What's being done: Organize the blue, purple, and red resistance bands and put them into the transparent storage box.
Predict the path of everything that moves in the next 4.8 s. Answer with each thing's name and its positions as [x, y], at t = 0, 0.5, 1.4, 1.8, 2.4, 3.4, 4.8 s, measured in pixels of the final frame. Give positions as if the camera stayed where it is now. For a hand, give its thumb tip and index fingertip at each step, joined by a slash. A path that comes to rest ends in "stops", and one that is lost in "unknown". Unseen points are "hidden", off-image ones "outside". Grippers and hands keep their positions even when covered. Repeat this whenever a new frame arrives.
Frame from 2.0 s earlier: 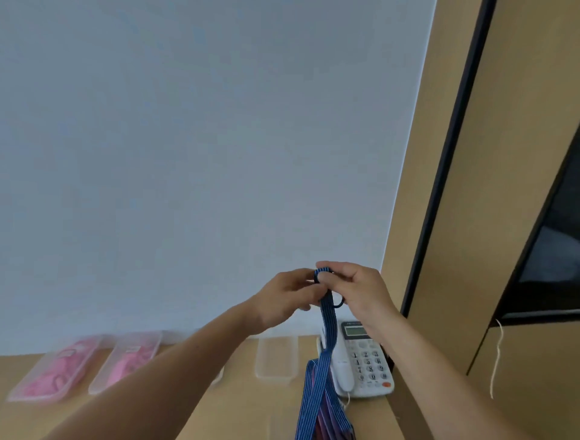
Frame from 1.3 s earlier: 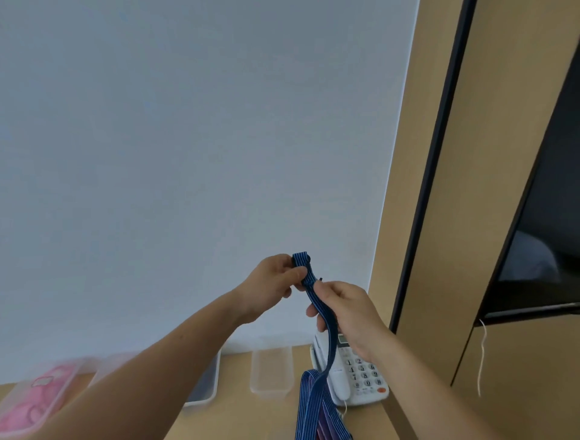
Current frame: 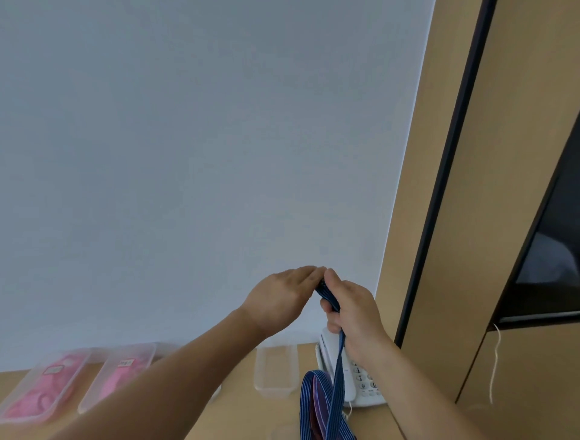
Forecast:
blue striped resistance band: [339, 367] [331, 358] [347, 361] [339, 362] [342, 357] [343, 368] [349, 372]
left hand: [305, 284]/[323, 276] [317, 272]/[328, 283] [302, 268]/[311, 273] [310, 285]/[317, 278] [323, 270]/[333, 280] [302, 286]/[312, 295] [309, 291]/[333, 278]
right hand: [326, 269]/[320, 295] [318, 286]/[315, 294] [326, 285]/[330, 307] [328, 275]/[318, 304] [334, 279]/[329, 301] [329, 284]/[320, 315] [337, 279]/[323, 309]

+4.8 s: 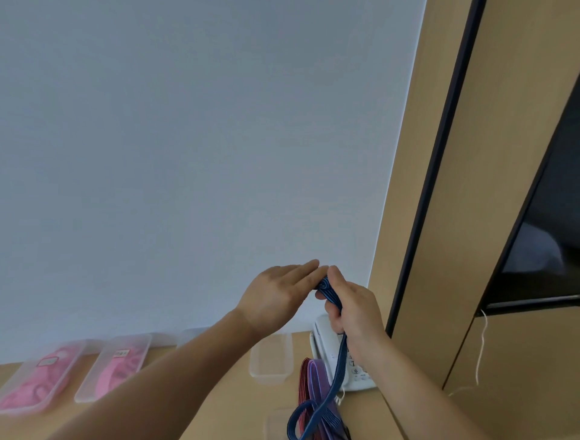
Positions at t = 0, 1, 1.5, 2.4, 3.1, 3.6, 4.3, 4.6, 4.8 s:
blue striped resistance band: [342, 356] [348, 350] [339, 346] [341, 344] [344, 331] [336, 323] [342, 318] [338, 317] [342, 313]
left hand: [303, 279]/[327, 266] [314, 268]/[310, 249] [304, 279]/[319, 273] [313, 263]/[310, 252] [309, 278]/[320, 265] [314, 262]/[325, 277] [320, 276]/[324, 255] [302, 284]/[325, 267] [308, 282]/[307, 253]
right hand: [330, 266]/[316, 296] [329, 275]/[320, 305] [334, 266]/[312, 302] [329, 276]/[317, 301] [336, 262]/[316, 298] [322, 278]/[317, 301] [337, 271]/[321, 304] stops

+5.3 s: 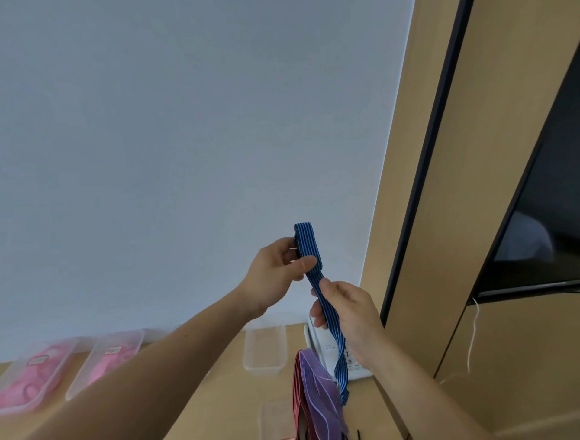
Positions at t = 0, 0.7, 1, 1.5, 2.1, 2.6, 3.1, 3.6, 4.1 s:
blue striped resistance band: [317, 281] [318, 291] [306, 274] [307, 267] [302, 253] [283, 264] [288, 310] [292, 322] [303, 271]
left hand: [310, 258]/[311, 247] [293, 277]/[310, 251] [298, 266]/[312, 286] [299, 252]/[304, 252] [292, 240]/[298, 231] [275, 253]/[276, 243] [282, 298]/[278, 287] [288, 314]/[287, 306] [298, 260]/[301, 256]
right hand: [322, 279]/[312, 297] [318, 262]/[300, 291] [312, 276]/[300, 289] [310, 290]/[302, 292] [300, 299]/[293, 299] [296, 353]/[298, 353] [312, 392]/[316, 386] [313, 376]/[314, 383] [311, 291]/[303, 305]

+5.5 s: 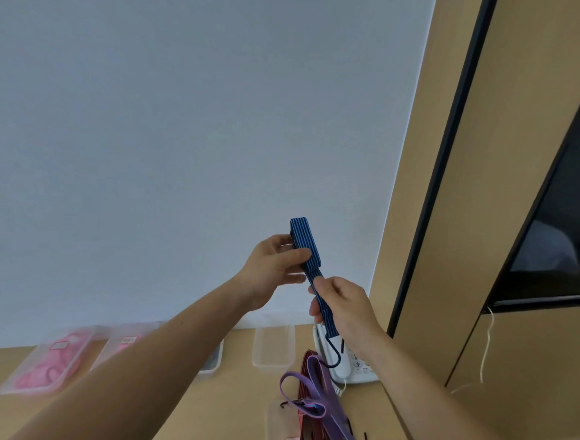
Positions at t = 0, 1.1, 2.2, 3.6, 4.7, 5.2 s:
blue striped resistance band: [311, 259] [313, 273] [305, 295] [266, 331] [265, 340] [265, 338]
left hand: [307, 254]/[304, 244] [291, 269]/[309, 243] [290, 288]/[294, 291] [255, 333]/[258, 338] [262, 334]/[272, 326] [260, 332]/[269, 324]
right hand: [316, 279]/[310, 296] [325, 261]/[308, 289] [302, 309]/[313, 303] [263, 336]/[269, 335] [265, 347]/[269, 335] [268, 346]/[268, 340]

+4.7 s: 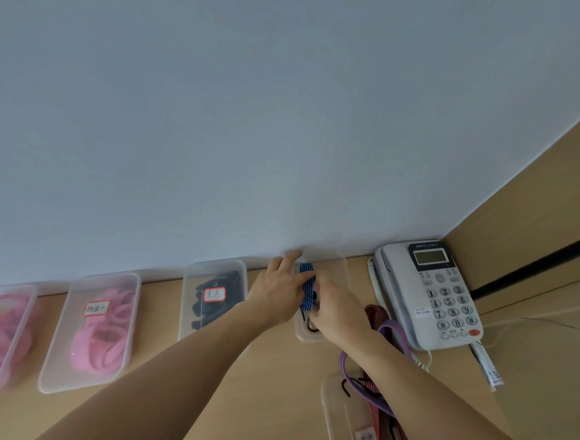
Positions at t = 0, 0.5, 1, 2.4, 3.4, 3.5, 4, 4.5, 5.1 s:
blue striped resistance band: [308, 290] [308, 288] [324, 337] [388, 417] stops
purple resistance band: [370, 388] [370, 388] [370, 388] [521, 400] outside outside outside outside [566, 401]
left hand: [304, 283]/[314, 268] [301, 281]/[310, 264] [330, 286]/[335, 270] [549, 357]/[551, 314] outside outside outside outside outside/[551, 280]
right hand: [309, 303]/[314, 283] [315, 301]/[315, 293] [372, 305]/[370, 303] outside outside outside outside outside outside/[579, 376]

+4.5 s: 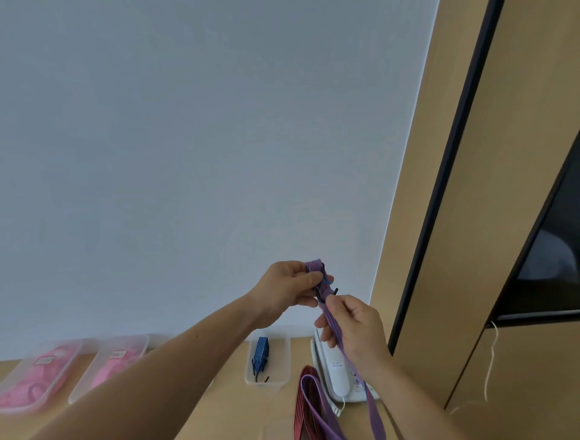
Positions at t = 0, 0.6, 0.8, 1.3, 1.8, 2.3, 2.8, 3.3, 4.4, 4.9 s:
left hand: [318, 278]/[325, 279] [310, 279]/[311, 284] [315, 278]/[315, 282] [297, 285]/[318, 256] [319, 271]/[323, 269] [313, 277]/[326, 268] [308, 262]/[311, 252] [314, 267]/[321, 253] [318, 266]/[320, 270] [316, 270]/[315, 255]
right hand: [328, 298]/[320, 312] [323, 295]/[318, 316] [324, 292]/[314, 311] [328, 278]/[319, 300] [323, 281]/[319, 305] [328, 277]/[314, 297] [332, 278]/[324, 292] [323, 289]/[319, 305] [321, 285]/[314, 294] [325, 282]/[326, 307]

